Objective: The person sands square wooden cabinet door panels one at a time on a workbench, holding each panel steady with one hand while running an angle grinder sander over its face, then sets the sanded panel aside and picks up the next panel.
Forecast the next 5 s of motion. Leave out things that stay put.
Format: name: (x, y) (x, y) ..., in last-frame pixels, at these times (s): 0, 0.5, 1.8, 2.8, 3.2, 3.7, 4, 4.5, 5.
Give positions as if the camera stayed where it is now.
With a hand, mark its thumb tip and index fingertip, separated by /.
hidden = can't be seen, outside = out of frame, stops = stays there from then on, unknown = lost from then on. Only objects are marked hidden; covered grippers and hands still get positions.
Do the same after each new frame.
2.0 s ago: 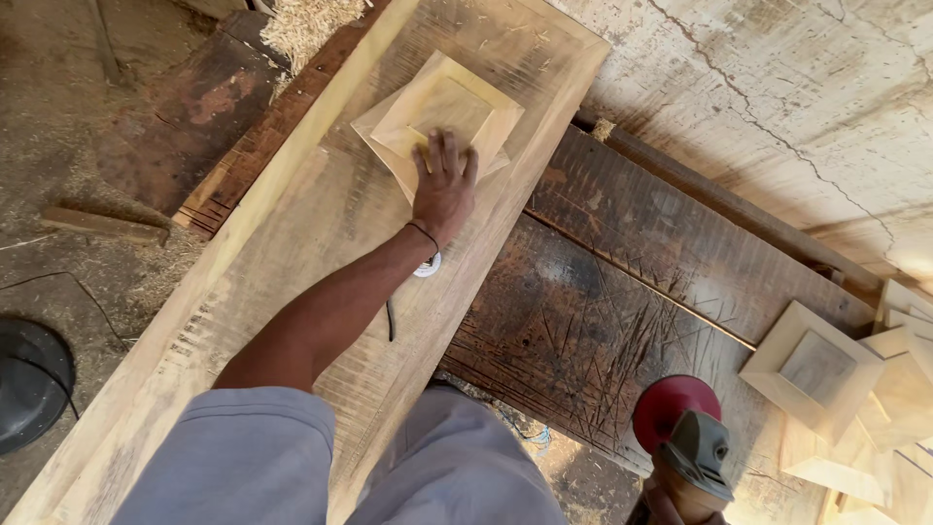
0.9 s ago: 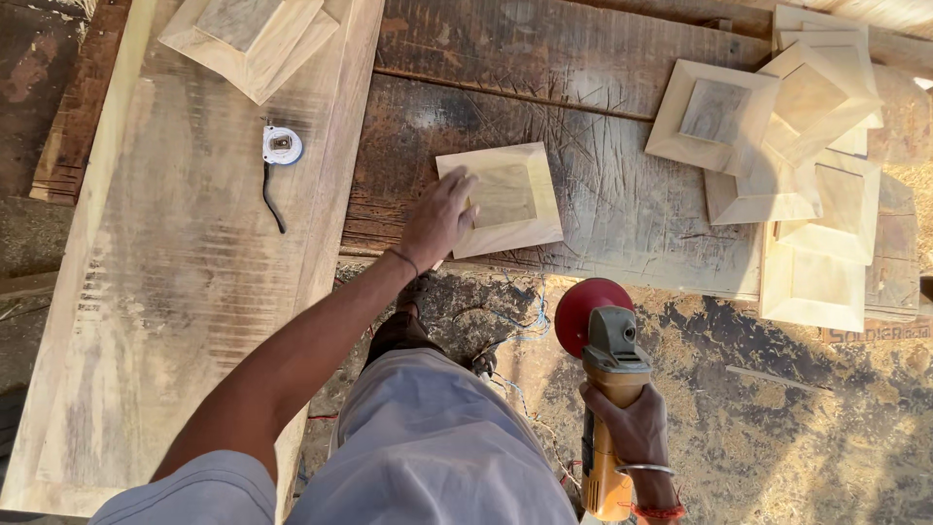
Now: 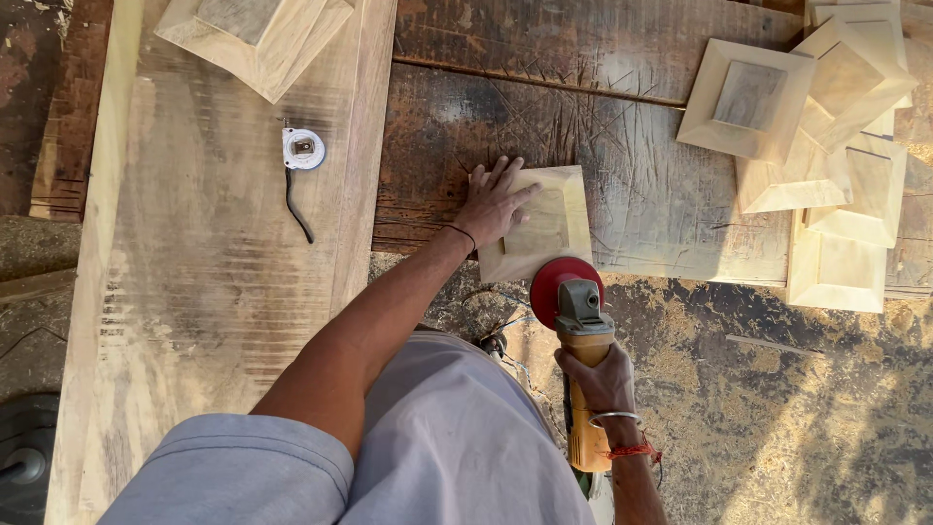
orange angle grinder with red sanding disc: (585, 338) (545, 332) (530, 334) (566, 328) (551, 327) (539, 331) (561, 325) (593, 317) (586, 321)
right hand: (559, 355)/(575, 343) (525, 350)/(543, 335) (511, 354)/(530, 337) (535, 342)/(553, 330) (526, 344)/(544, 333) (518, 349)/(537, 334) (534, 343)/(551, 329) (563, 331)/(577, 323) (561, 335)/(576, 328)

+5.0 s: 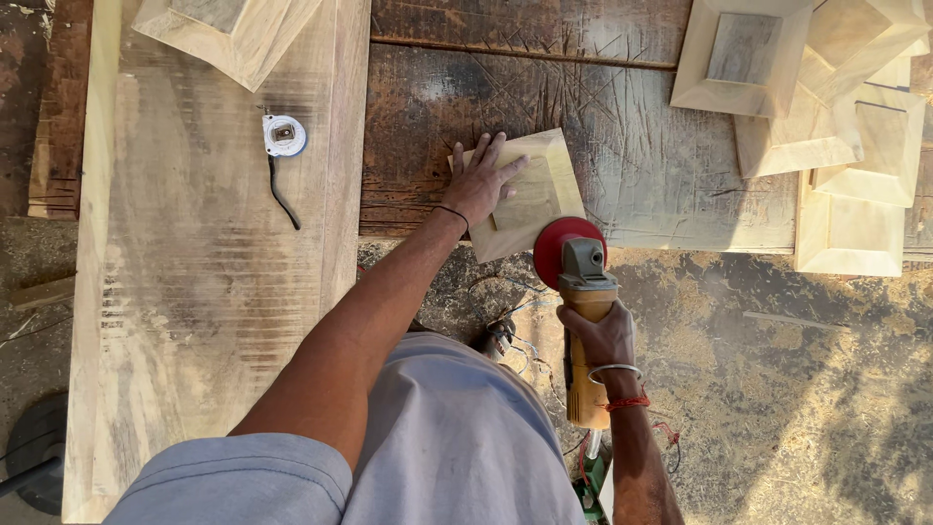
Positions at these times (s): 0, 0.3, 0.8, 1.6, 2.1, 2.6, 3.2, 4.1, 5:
square wooden raised panel: (518, 194) (517, 194) (518, 193) (517, 192) (517, 191) (511, 186) (490, 169) (506, 191) (507, 191)
orange angle grinder with red sanding disc: (588, 298) (581, 297) (627, 302) (606, 295) (549, 306) (647, 338) (627, 353) (570, 320) (577, 293)
left hand: (510, 194)/(526, 162) (510, 193)/(526, 162) (509, 191)/(525, 160) (510, 191)/(524, 159) (510, 191)/(524, 159) (497, 164)/(521, 137) (466, 187)/(505, 159) (513, 203)/(525, 156) (512, 204)/(528, 160)
right hand: (562, 313)/(579, 306) (556, 315)/(573, 307) (598, 313)/(609, 308) (577, 309)/(594, 302) (529, 326)/(547, 309) (616, 347)/(629, 342) (600, 361)/(606, 352) (545, 338)/(565, 326) (548, 309)/(565, 302)

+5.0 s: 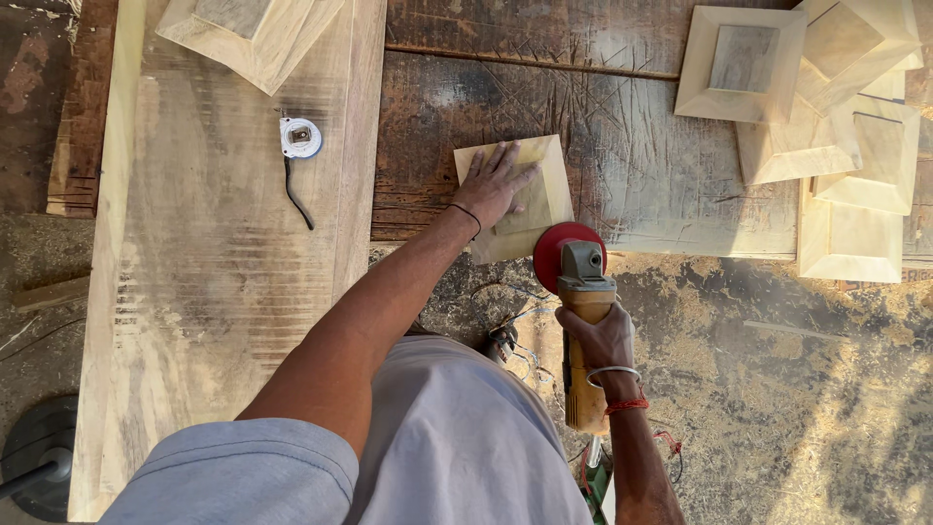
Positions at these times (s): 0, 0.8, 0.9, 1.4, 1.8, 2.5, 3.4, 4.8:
orange angle grinder with red sanding disc: (586, 299) (572, 309) (541, 317) (593, 304) (553, 317) (569, 315) (622, 295) (571, 306)
right hand: (558, 314)/(574, 308) (546, 326)/(563, 314) (522, 335)/(540, 318) (563, 321)/(579, 311) (531, 334)/(550, 318) (546, 331)/(564, 315) (594, 311)/(608, 305) (546, 324)/(562, 311)

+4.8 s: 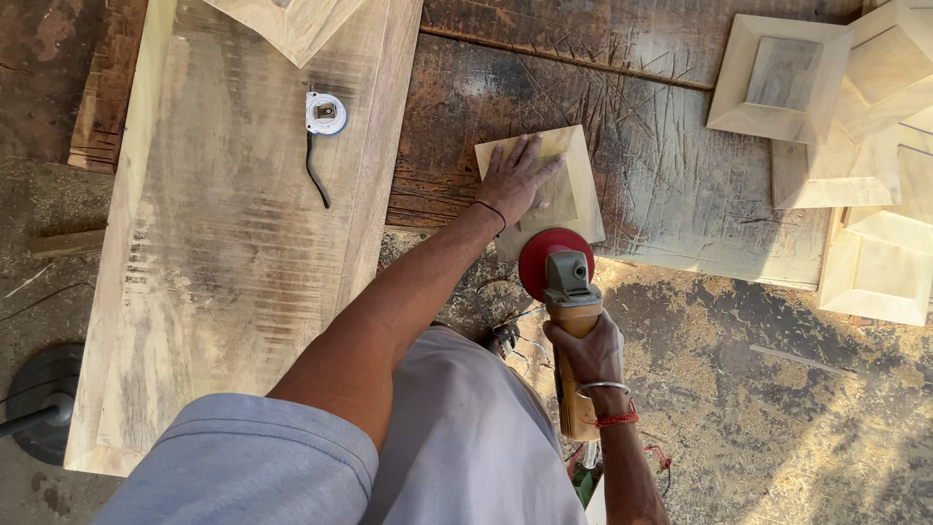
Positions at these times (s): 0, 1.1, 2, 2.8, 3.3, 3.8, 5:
square wooden raised panel: (541, 191) (540, 190) (536, 188) (530, 186) (534, 209) (540, 194) (543, 191)
orange angle grinder with red sanding disc: (574, 312) (551, 322) (614, 305) (631, 357) (627, 353) (599, 332) (605, 297)
left hand: (546, 207)/(560, 159) (545, 204)/(561, 157) (542, 203)/(558, 154) (563, 203)/(533, 146) (538, 244)/(575, 199) (536, 206)/(553, 159) (539, 204)/(558, 157)
right hand: (547, 328)/(565, 316) (530, 340)/(549, 321) (584, 318)/(602, 312) (602, 365)/(618, 355) (597, 361)/(614, 352) (572, 344)/(589, 332) (574, 311)/(592, 307)

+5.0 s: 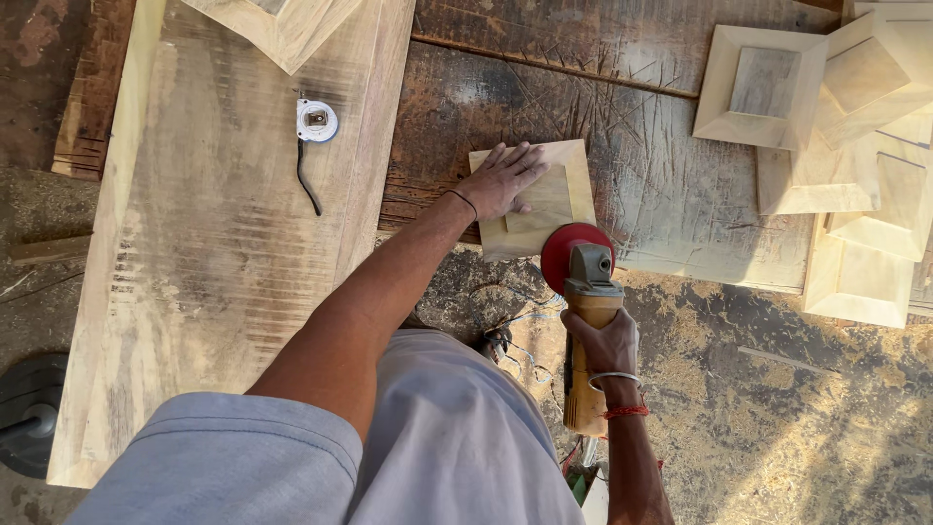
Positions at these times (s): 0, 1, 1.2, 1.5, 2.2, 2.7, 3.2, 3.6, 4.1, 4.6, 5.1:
orange angle grinder with red sanding disc: (593, 303) (549, 312) (576, 307) (536, 313) (562, 306) (572, 303) (552, 309) (542, 316) (586, 308) (595, 307) (553, 312)
right hand: (563, 317)/(581, 313) (524, 325)/(544, 314) (544, 320)/(562, 311) (513, 330)/(535, 316) (533, 321)/(552, 309) (543, 319)/(563, 310) (527, 325)/(547, 313) (520, 334)/(539, 316) (555, 320)/(572, 308) (566, 319)/(585, 313) (531, 327)/(550, 312)

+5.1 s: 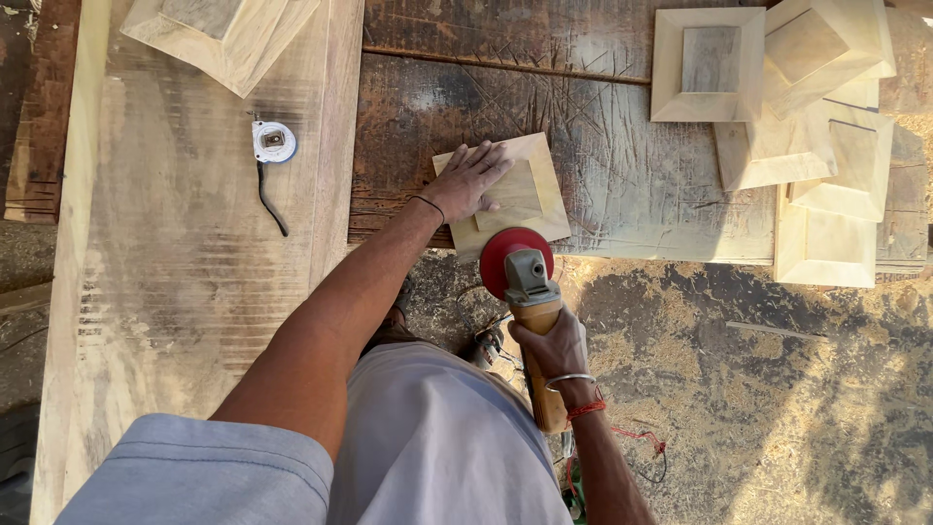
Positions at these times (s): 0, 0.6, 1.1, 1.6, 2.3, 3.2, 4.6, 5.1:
orange angle grinder with red sanding disc: (535, 309) (514, 322) (562, 308) (583, 339) (589, 362) (528, 314) (535, 318) (517, 316)
left hand: (497, 209)/(511, 162) (498, 210)/(512, 161) (501, 208)/(514, 157) (479, 207)/(512, 176) (512, 211)/(525, 176) (506, 207)/(506, 152) stops
right hand: (514, 327)/(533, 310) (495, 343)/(514, 323) (536, 326)/(555, 310) (555, 353)/(573, 340) (561, 374)/(575, 363) (505, 335)/(524, 319) (510, 336)/(529, 319) (499, 339)/(519, 320)

